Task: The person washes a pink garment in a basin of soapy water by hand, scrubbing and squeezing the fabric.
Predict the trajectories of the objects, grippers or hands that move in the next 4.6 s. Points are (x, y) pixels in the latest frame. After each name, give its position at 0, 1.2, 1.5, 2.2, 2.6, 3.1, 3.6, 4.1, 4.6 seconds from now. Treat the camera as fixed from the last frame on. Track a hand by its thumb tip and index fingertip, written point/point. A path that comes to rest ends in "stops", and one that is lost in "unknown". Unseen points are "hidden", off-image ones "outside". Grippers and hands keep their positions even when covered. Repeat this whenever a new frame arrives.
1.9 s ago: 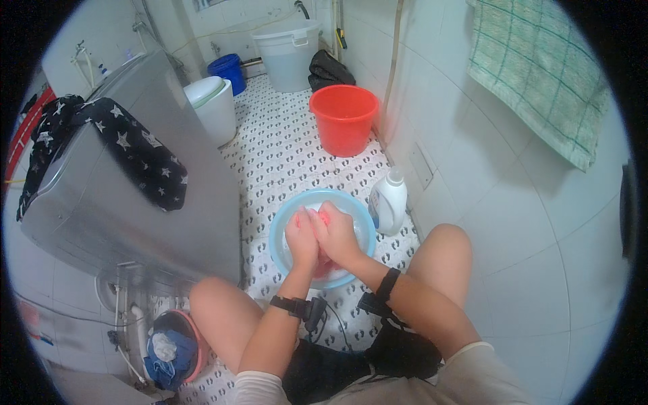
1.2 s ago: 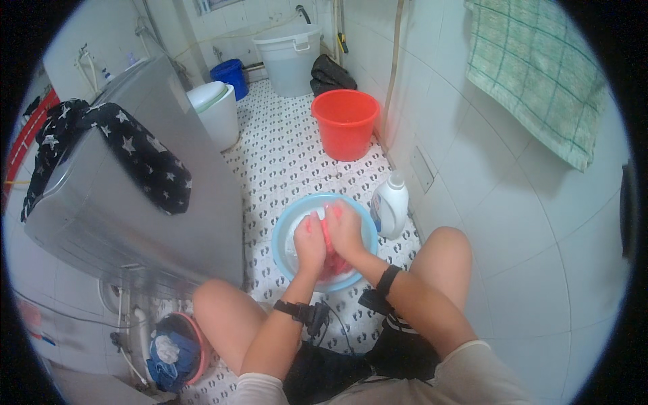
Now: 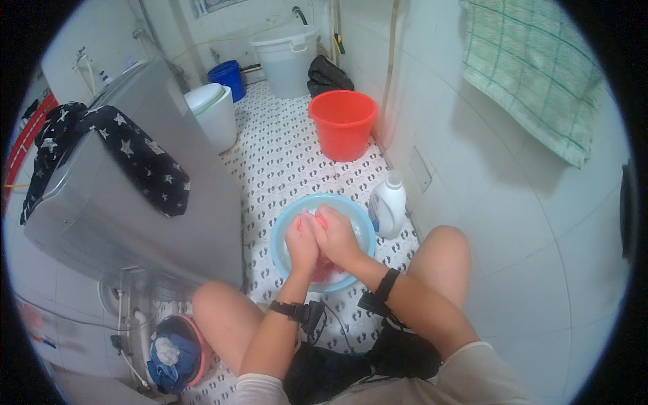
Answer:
pink garment: (324, 265) (331, 264) (333, 263) (334, 258) (330, 266) (328, 266) (340, 258) (339, 257) (332, 265)
left hand: (307, 212)/(317, 225) (309, 214)/(320, 228) (311, 215)/(322, 227) (316, 215)/(325, 228) (311, 217)/(322, 230) (308, 216)/(320, 226) (327, 217)/(329, 233) (325, 218)/(330, 227) (313, 219)/(318, 230)
right hand: (314, 216)/(320, 219) (318, 211)/(328, 223) (319, 210)/(328, 219) (327, 205)/(337, 219) (317, 213)/(326, 223) (318, 216)/(324, 227) (334, 203)/(340, 215) (332, 201)/(337, 213) (322, 211)/(328, 221)

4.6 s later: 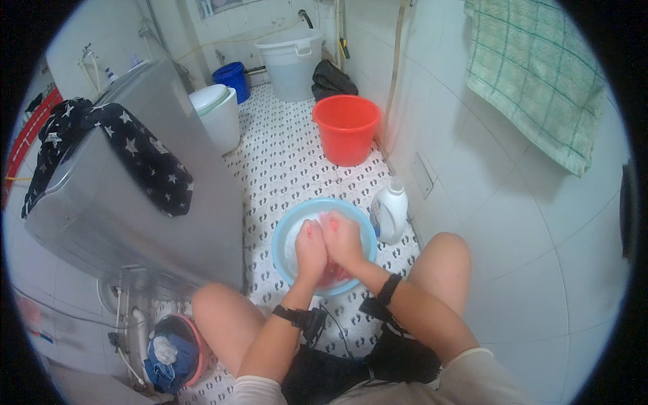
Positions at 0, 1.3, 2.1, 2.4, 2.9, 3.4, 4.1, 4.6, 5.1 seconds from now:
pink garment: (332, 269) (326, 263) (335, 263) (335, 265) (328, 241) (327, 259) (323, 248) (324, 254) (336, 262)
left hand: (315, 223)/(319, 234) (307, 218)/(315, 229) (320, 220)/(329, 232) (318, 218)/(327, 233) (289, 214)/(289, 231) (318, 228)/(310, 235) (293, 218)/(296, 217) (302, 217)/(310, 225) (319, 218)/(327, 235)
right hand: (324, 216)/(329, 225) (322, 212)/(330, 226) (328, 208)/(334, 220) (328, 208)/(333, 220) (356, 188)/(363, 202) (321, 250)/(328, 242) (332, 222)/(334, 223) (325, 222)/(330, 224) (330, 212)/(335, 222)

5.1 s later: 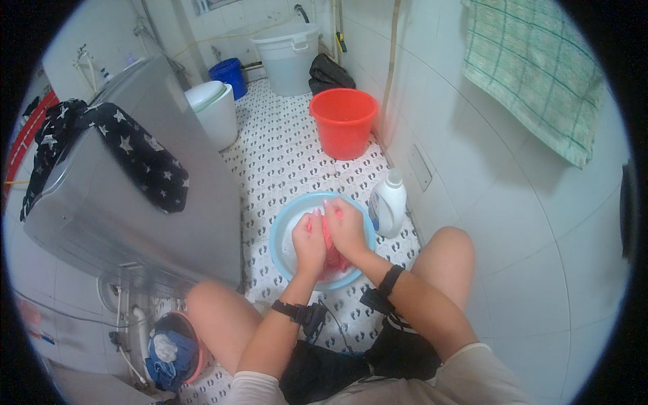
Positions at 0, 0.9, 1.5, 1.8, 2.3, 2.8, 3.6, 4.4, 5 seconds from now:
pink garment: (332, 256) (332, 256) (331, 258) (331, 259) (329, 264) (321, 269) (335, 258) (321, 269) (324, 270)
right hand: (325, 206)/(331, 216) (323, 210)/(330, 219) (323, 210)/(330, 219) (323, 211)/(330, 223) (319, 214)/(326, 225) (316, 218)/(324, 231) (327, 210)/(331, 223) (317, 218)/(323, 230) (323, 217)/(327, 231)

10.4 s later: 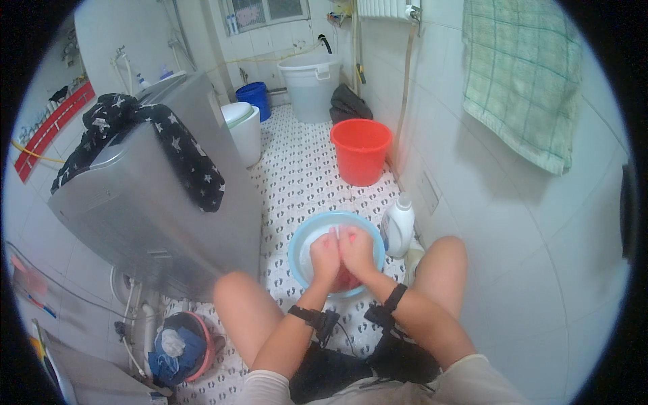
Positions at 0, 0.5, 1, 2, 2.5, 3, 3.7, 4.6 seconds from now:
pink garment: (345, 277) (356, 270) (348, 275) (342, 273) (338, 274) (344, 276) stops
left hand: (330, 230)/(337, 245) (344, 227)/(348, 243) (333, 224)/(338, 241) (327, 238)/(334, 252) (326, 234)/(333, 250) (334, 238)/(341, 252) stops
right hand: (341, 227)/(343, 242) (354, 222)/(355, 235) (345, 222)/(348, 235) (333, 230)/(339, 243) (333, 233)/(339, 247) (343, 235)/(346, 246) stops

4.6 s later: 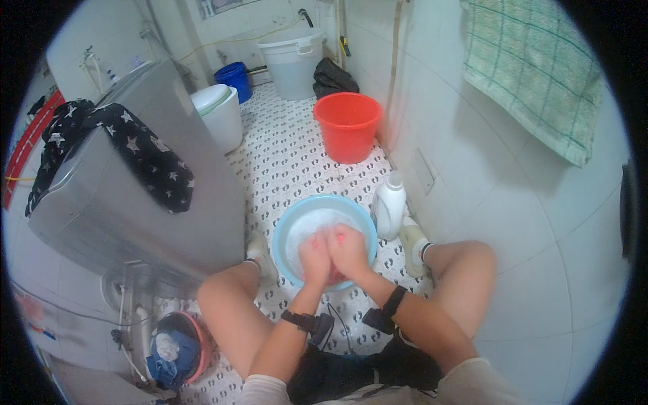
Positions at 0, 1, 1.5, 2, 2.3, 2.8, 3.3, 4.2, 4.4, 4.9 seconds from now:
pink garment: (335, 273) (329, 251) (330, 255) (331, 244) (331, 235) (332, 239) (337, 244) (331, 260) (326, 266) (342, 260)
left hand: (323, 229)/(330, 244) (301, 219)/(303, 238) (322, 221)/(317, 226) (316, 244)/(313, 240) (297, 219)/(300, 218) (313, 226)/(311, 229) (334, 257)/(331, 254) (314, 212)/(321, 219) (315, 212)/(319, 223) (328, 216)/(331, 232)
right hand: (329, 227)/(334, 240) (344, 209)/(352, 219) (329, 241)/(329, 236) (346, 213)/(346, 208) (357, 204)/(356, 195) (348, 212)/(347, 207) (347, 214)/(347, 204) (327, 218)/(332, 219) (326, 218)/(330, 225) (339, 211)/(340, 224)

